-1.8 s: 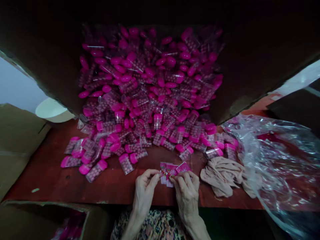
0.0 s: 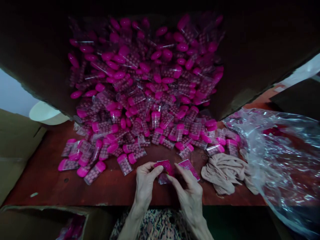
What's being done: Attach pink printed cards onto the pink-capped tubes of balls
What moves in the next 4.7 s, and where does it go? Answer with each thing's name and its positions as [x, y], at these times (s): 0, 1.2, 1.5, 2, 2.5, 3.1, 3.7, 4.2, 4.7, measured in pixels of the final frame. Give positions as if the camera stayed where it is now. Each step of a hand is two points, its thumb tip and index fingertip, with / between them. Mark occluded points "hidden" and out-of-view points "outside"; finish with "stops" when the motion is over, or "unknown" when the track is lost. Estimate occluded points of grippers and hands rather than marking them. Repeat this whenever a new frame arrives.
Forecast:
pink printed card: [163, 167] [159, 163] [156, 164] [143, 161] [134, 156] [138, 151] [139, 151] [145, 149] [146, 146]
left hand: [162, 165]/[162, 166] [160, 162]/[159, 159] [156, 161]/[154, 162] [142, 155]/[137, 156] [129, 149]/[128, 150] [132, 143]/[133, 145] [133, 144]/[133, 147] [143, 147]/[144, 151] [151, 150]/[150, 147]
right hand: [171, 174]/[173, 164] [167, 170]/[163, 166] [162, 170]/[160, 168] [166, 148]/[163, 146] [155, 138]/[160, 134] [152, 167]/[157, 161] [152, 167]/[157, 161] [156, 164]/[156, 156] [158, 164]/[157, 155]

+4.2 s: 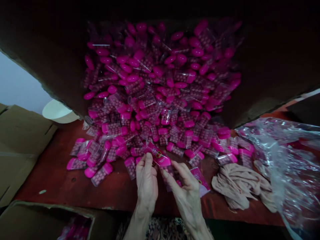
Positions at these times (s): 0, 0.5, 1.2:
left hand: [154, 152]/[154, 156] [163, 156]/[161, 153] [165, 158]/[164, 158]
right hand: [167, 171]/[167, 162] [169, 172]/[167, 161] [166, 171]/[170, 169]

